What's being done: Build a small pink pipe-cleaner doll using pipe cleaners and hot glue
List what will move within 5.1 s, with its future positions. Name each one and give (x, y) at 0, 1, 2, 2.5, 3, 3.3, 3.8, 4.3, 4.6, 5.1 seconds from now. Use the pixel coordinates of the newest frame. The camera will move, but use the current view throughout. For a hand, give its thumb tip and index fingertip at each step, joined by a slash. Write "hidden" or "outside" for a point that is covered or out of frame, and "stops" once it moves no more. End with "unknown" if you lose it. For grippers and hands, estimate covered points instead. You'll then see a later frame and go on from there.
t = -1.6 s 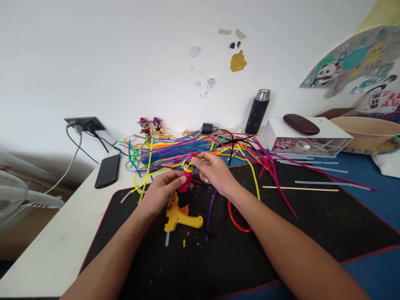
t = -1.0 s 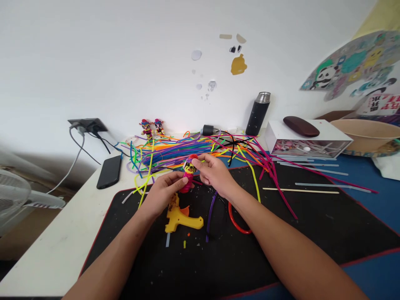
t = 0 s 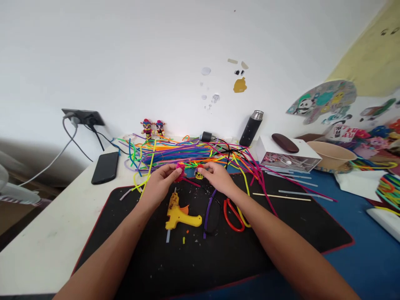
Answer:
pink pipe-cleaner doll body: (180, 171) (178, 171) (167, 163) (167, 162) (173, 166) stops
yellow doll head with hat: (199, 172) (205, 180) (203, 182) hidden hidden hidden hidden hidden hidden hidden
yellow hot glue gun: (179, 215) (179, 215) (186, 198) (203, 159) (207, 164) (204, 166) stops
left hand: (186, 168)/(183, 171) (183, 168)/(182, 172) (170, 160)/(171, 164) (172, 161)/(171, 163) (177, 165)/(174, 162) stops
right hand: (197, 169)/(201, 173) (208, 171)/(210, 174) (186, 208)/(190, 204) (202, 159)/(198, 165) (203, 163)/(198, 173) (200, 166)/(195, 178) (197, 168)/(197, 183) stops

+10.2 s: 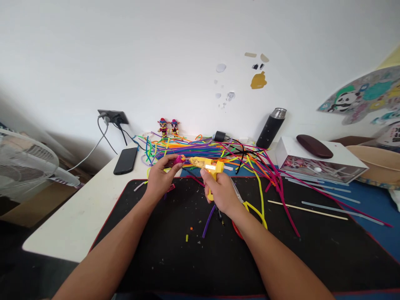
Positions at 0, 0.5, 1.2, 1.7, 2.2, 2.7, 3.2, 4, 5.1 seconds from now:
right hand: (200, 167)/(206, 188) (199, 167)/(207, 190) (200, 167)/(208, 190) (200, 167)/(205, 185) (202, 166)/(199, 179) (202, 166)/(202, 184) (202, 166)/(203, 184) (201, 167)/(203, 185) (198, 171)/(201, 187)

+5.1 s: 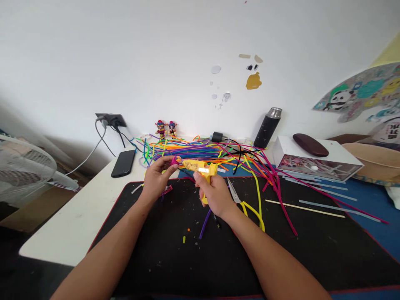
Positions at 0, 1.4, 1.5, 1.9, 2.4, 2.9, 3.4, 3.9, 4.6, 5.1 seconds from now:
pink pipe-cleaner doll body: (175, 163) (175, 164) (176, 163) (176, 164) (177, 165) (178, 167) (157, 155) (158, 155) (167, 157) (172, 160)
yellow hot glue gun: (202, 169) (204, 168) (204, 168) (204, 168) (203, 168) (203, 169) (194, 177) (183, 190) (177, 204) (177, 204)
left hand: (179, 165)/(177, 160) (179, 166)/(176, 161) (179, 165)/(176, 160) (179, 166)/(177, 161) (181, 168)/(179, 162) (182, 169)/(182, 164) (161, 153)/(158, 152) (161, 154)/(160, 153) (170, 158)/(169, 157) (175, 160)/(175, 159)
right hand: (194, 172)/(198, 188) (195, 169)/(199, 186) (195, 169)/(200, 186) (193, 170)/(199, 187) (194, 170)/(199, 186) (193, 170)/(198, 187) (186, 183)/(197, 197) (175, 197)/(187, 191) (212, 173)/(215, 170) (206, 176)/(212, 179)

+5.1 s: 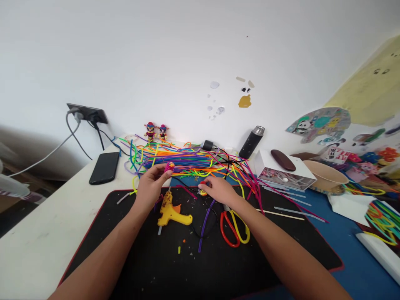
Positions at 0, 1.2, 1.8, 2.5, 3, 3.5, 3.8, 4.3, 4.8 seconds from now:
pink pipe-cleaner doll body: (169, 169) (185, 183) (188, 190) stops
yellow doll head with hat: (202, 190) (193, 166) (195, 171) (195, 172) stops
left hand: (173, 171)/(171, 168) (187, 179)/(188, 184) (191, 184)/(192, 190) (190, 184)/(191, 190) stops
right hand: (199, 184)/(204, 187) (196, 160)/(197, 166) (196, 166)/(197, 170) (195, 167)/(196, 171) stops

